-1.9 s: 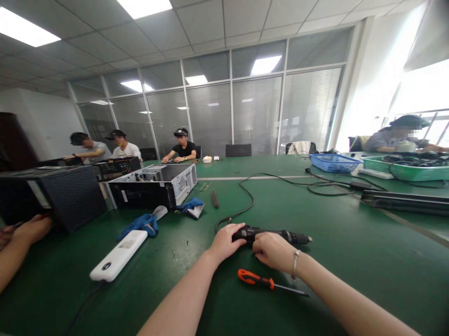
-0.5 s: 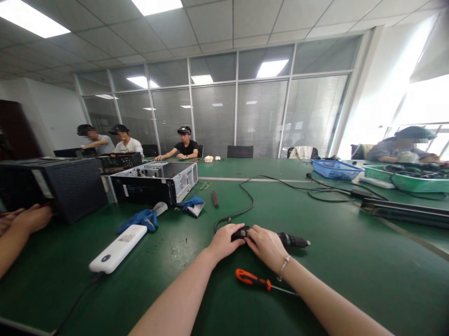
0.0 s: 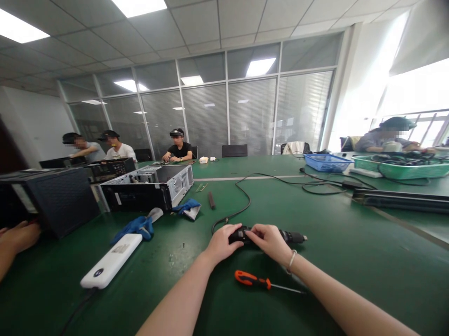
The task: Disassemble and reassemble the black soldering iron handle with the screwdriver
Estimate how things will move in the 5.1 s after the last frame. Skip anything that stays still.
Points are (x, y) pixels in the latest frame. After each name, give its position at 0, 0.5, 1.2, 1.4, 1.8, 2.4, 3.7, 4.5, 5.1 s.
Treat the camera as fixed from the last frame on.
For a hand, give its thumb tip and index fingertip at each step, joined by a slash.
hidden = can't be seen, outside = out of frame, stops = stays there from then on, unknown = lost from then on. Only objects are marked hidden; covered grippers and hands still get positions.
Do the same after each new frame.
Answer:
orange and black screwdriver: (261, 283) (259, 272) (266, 213) (263, 216) (257, 221) (238, 215) (246, 212) (244, 216) (240, 221)
right hand: (247, 235)/(254, 244) (252, 279)/(252, 267) (264, 215)/(269, 197) (261, 219)/(264, 200) (257, 224)/(254, 205) (244, 220)/(233, 204) (247, 216)/(241, 199) (249, 221)/(236, 203) (244, 227)/(231, 215)

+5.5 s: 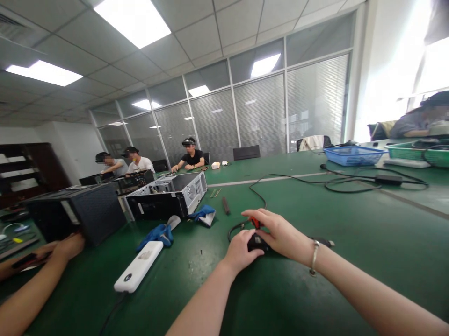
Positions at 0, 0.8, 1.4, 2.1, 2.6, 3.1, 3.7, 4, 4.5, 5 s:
left hand: (264, 255)/(260, 236) (263, 252)/(260, 236) (260, 247)/(259, 237) (261, 248)/(259, 236) (261, 249)/(260, 235) stops
right hand: (263, 228)/(243, 215) (262, 225)/(243, 210) (258, 229)/(241, 214) (258, 225)/(240, 208) (258, 227)/(240, 209) (260, 228)/(242, 207) (262, 230)/(243, 208) (262, 229)/(245, 212) (257, 233)/(243, 225) (258, 230)/(242, 213)

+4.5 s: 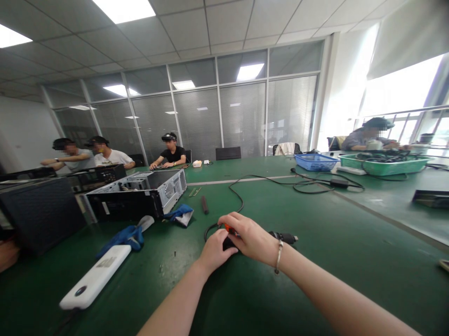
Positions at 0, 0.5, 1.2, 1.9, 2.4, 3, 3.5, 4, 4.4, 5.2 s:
orange and black screwdriver: (231, 231) (232, 228) (238, 214) (236, 217) (237, 218) (236, 217) (236, 216) (236, 217) (236, 217) (235, 223)
left hand: (235, 249)/(233, 240) (237, 251)/(235, 236) (236, 253)/(235, 230) (237, 252)/(235, 231) (236, 252)/(235, 230) (236, 252)/(235, 231) (236, 252)/(235, 231) (237, 252)/(235, 231) (237, 252)/(235, 231) (237, 252)/(236, 235)
right hand: (233, 234)/(219, 226) (234, 230)/(219, 214) (239, 218)/(229, 200) (240, 223)/(226, 205) (239, 221)/(226, 203) (239, 221)/(226, 202) (238, 220)/(227, 204) (239, 219)/(226, 202) (238, 221)/(227, 203) (237, 227)/(223, 212)

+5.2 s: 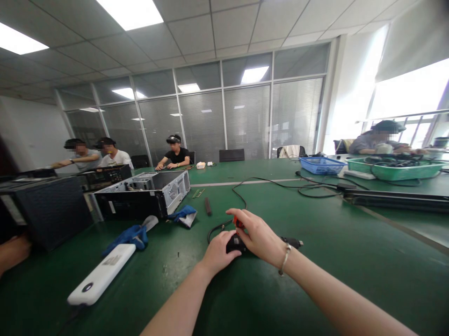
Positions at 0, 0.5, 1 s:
orange and black screwdriver: (239, 225) (235, 228) (233, 232)
right hand: (241, 229)/(228, 214) (242, 234)/(225, 227) (240, 236)/(222, 232)

